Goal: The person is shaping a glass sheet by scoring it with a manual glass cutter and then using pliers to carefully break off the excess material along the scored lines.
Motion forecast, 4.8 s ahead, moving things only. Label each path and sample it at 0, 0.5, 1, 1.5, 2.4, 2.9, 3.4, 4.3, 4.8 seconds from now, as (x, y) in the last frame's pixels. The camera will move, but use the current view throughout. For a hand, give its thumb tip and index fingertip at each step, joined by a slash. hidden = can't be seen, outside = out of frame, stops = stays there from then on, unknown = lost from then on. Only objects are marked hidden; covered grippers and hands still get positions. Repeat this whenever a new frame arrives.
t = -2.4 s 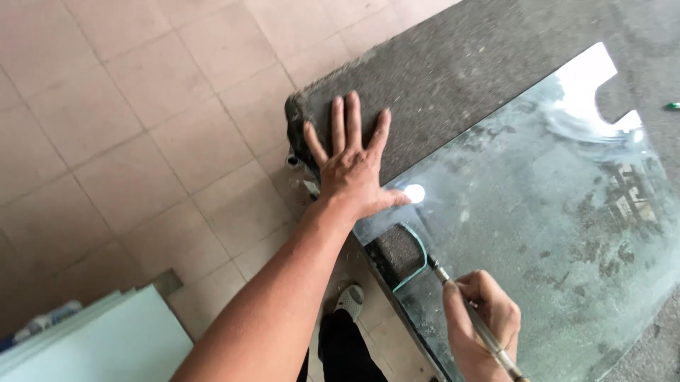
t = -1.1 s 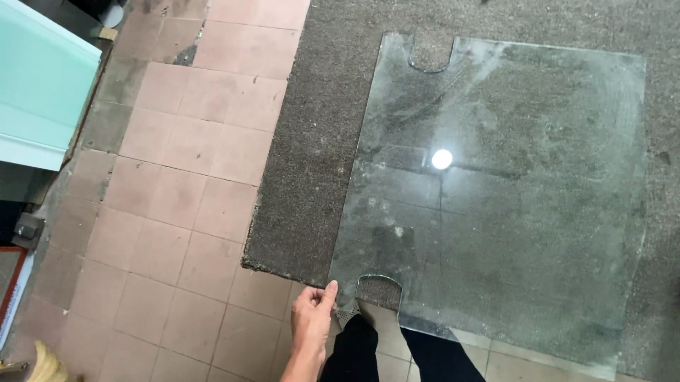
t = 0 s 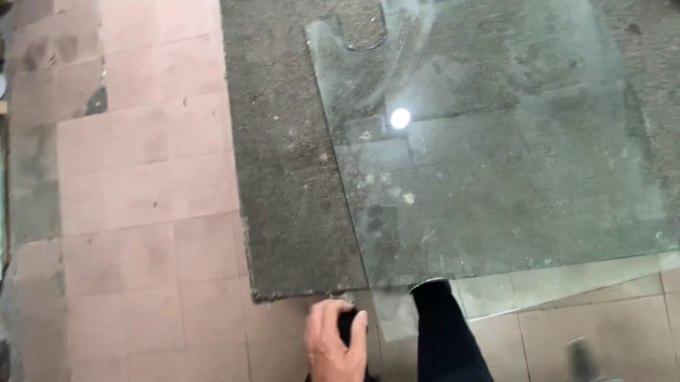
clear glass sheet with two U-shaped notches: (489, 143) (485, 169) stops
red-handled pliers: hidden (434, 340) (434, 332) (436, 329) (440, 328) (436, 328) (436, 325) (433, 328) (435, 331)
left hand: (361, 315)/(352, 310) (403, 206)/(375, 159) (405, 208)/(379, 161) stops

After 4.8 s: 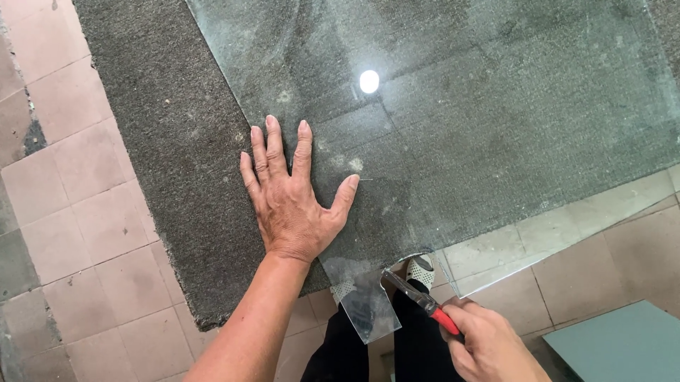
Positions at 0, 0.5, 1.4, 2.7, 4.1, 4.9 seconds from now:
red-handled pliers: (432, 309) (434, 308) (427, 308) (424, 309) (417, 305) (423, 311)
right hand: (458, 340)/(452, 338) (460, 332)/(458, 333) (453, 340)/(442, 333) (445, 335)/(441, 337) (447, 339)/(438, 331) (457, 341)/(441, 337)

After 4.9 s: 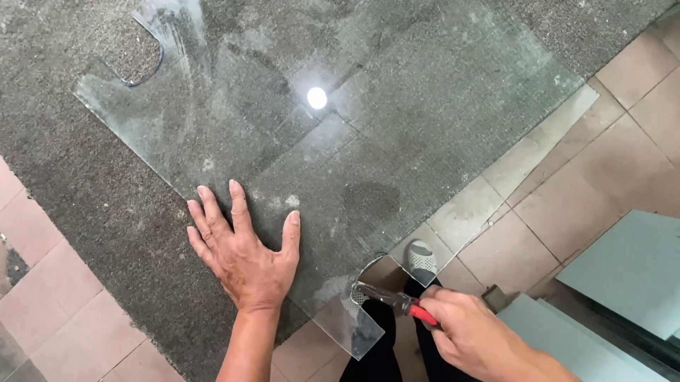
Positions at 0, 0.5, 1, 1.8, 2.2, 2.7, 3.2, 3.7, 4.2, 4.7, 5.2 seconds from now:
red-handled pliers: (409, 307) (405, 304) (404, 302) (411, 301) (410, 302) (409, 300) (405, 299) (406, 304) (401, 308) (399, 309) (397, 313)
right hand: (447, 324)/(431, 325) (444, 320)/(432, 322) (442, 318)/(430, 321) (447, 317)/(440, 319) (447, 315)/(444, 322) (449, 312)/(448, 317) (446, 314)/(438, 313) (441, 318)/(431, 322) (439, 332)/(433, 327) (434, 335)/(419, 330) (418, 341)/(414, 345)

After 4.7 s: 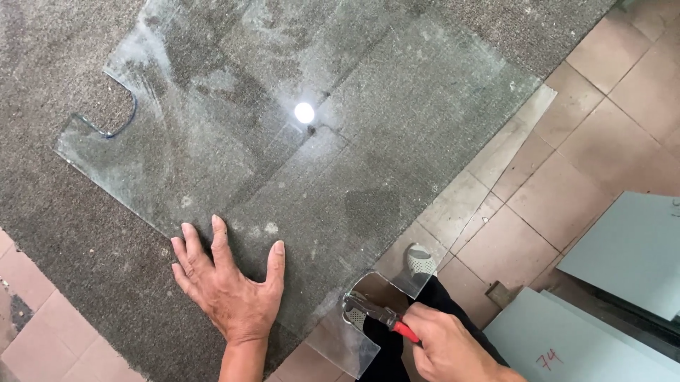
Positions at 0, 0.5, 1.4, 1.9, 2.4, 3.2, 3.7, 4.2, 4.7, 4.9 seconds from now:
right hand: (428, 344)/(413, 341) (413, 352)/(409, 357) (419, 353)/(412, 352) (417, 350)/(406, 351) (409, 335)/(404, 341) (409, 347)/(400, 352) (411, 337)/(396, 331) (409, 341)/(397, 338) (402, 323)/(398, 334) (410, 342)/(401, 346)

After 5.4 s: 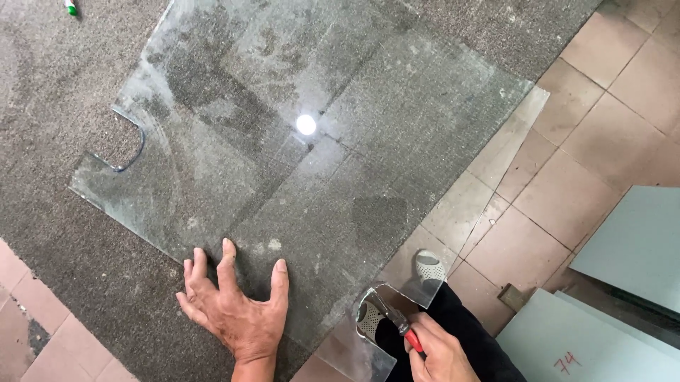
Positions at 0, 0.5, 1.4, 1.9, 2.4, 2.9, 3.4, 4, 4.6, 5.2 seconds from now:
red-handled pliers: (406, 330) (407, 335) (411, 329) (414, 330) (420, 325) (419, 331) (420, 335) (411, 335) stops
right hand: (411, 335)/(410, 350) (421, 358)/(412, 364) (433, 349)/(420, 354) (440, 343)/(437, 345) (444, 333)/(443, 337) (444, 342)/(445, 348) (457, 352)/(445, 353) (444, 349)/(431, 351) (436, 348)/(428, 351) (435, 351)/(422, 351)

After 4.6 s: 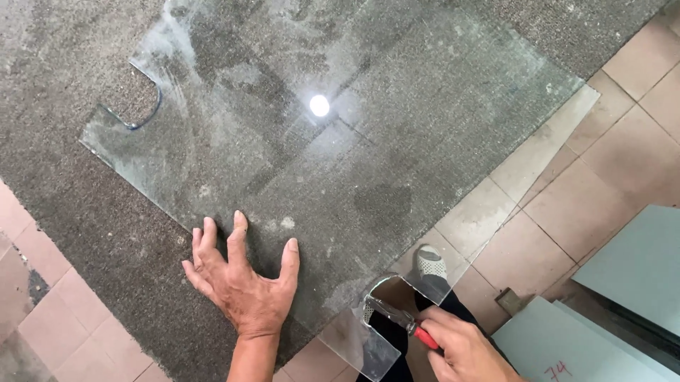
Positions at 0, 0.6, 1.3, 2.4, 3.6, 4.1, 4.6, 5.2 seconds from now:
red-handled pliers: (413, 328) (412, 327) (425, 323) (433, 325) (425, 312) (414, 326) (408, 328) (406, 327)
right hand: (439, 343)/(430, 345) (436, 345)/(423, 344) (447, 338)/(440, 340) (455, 344)/(447, 347) (445, 324)/(452, 331) (443, 349)/(438, 348) (432, 348)/(420, 349) (419, 339)/(413, 344)

